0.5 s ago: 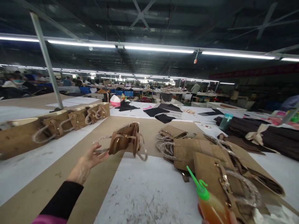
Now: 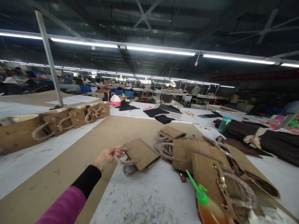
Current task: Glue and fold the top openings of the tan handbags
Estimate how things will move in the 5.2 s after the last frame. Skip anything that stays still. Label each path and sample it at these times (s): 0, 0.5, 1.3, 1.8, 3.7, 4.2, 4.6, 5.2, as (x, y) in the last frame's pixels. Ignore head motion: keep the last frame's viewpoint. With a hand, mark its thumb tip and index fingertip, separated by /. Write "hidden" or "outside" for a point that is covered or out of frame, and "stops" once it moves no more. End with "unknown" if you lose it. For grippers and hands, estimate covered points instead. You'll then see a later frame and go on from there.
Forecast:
glue squeeze bottle with green nozzle: hidden hidden (176, 143) (179, 146) hidden hidden (201, 188) (206, 191)
tan handbag with wrapped handles: (140, 155) (150, 156) (151, 173) (148, 174) hidden (143, 165) (135, 173) (132, 185)
left hand: (123, 148)/(123, 149) (137, 166)/(133, 169) (143, 172)/(142, 164) (127, 163)/(125, 166) unknown

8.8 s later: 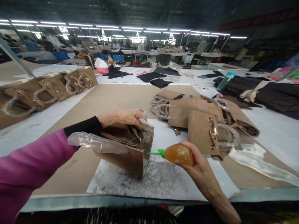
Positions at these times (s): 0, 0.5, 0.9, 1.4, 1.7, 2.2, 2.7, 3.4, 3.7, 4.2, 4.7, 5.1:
glue squeeze bottle with green nozzle: (178, 155) (174, 162) (174, 169) (172, 177) (177, 168) (181, 152) (172, 148) (171, 153) (171, 160) (169, 171) (173, 176) (173, 180)
tan handbag with wrapped handles: (125, 149) (119, 157) (109, 189) (102, 207) (106, 186) (123, 160) (123, 159) (122, 160) (123, 160) (123, 160) (124, 158) (124, 157)
left hand: (143, 130)/(143, 132) (136, 136)/(136, 140) (125, 158)/(129, 161) (120, 172)/(127, 169) (121, 150)/(127, 142) (131, 143)/(138, 137) (132, 143)/(137, 138) stops
right hand: (176, 158)/(181, 145) (172, 166)/(175, 152) (173, 170)/(176, 157) (173, 176)/(174, 165) (178, 165)/(177, 159) (181, 150)/(182, 147) (172, 146)/(175, 140) (172, 151)/(174, 146) (172, 157)/(173, 151) (170, 169)/(170, 160) (174, 174)/(174, 165) (174, 177)/(174, 169)

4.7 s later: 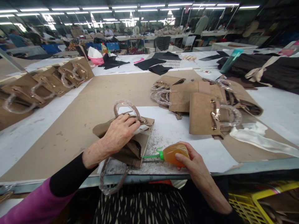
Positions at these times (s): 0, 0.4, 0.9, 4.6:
glue squeeze bottle with green nozzle: (175, 155) (175, 158) (173, 163) (166, 87)
tan handbag with wrapped handles: (127, 142) (127, 141) (127, 142) (128, 126)
left hand: (134, 129)/(139, 125) (135, 129)/(139, 125) (135, 128)/(139, 124) (125, 165)/(125, 170)
right hand: (175, 153)/(176, 146) (176, 155)/(176, 149) (173, 160)/(173, 154) (179, 82)/(160, 87)

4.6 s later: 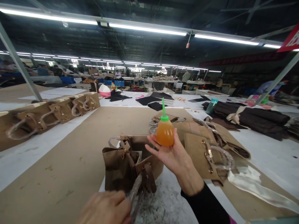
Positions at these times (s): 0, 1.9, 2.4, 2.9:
glue squeeze bottle with green nozzle: (165, 132) (173, 150) stops
tan handbag with wrapped handles: (133, 165) (142, 189) (141, 180) (143, 180)
left hand: (125, 214)/(124, 222) (122, 165)/(127, 157) (124, 156)/(130, 147) (136, 155)/(131, 152)
right hand: (174, 129)/(161, 132) (182, 141)/(165, 148) (182, 139)/(165, 142) (181, 140)/(164, 144)

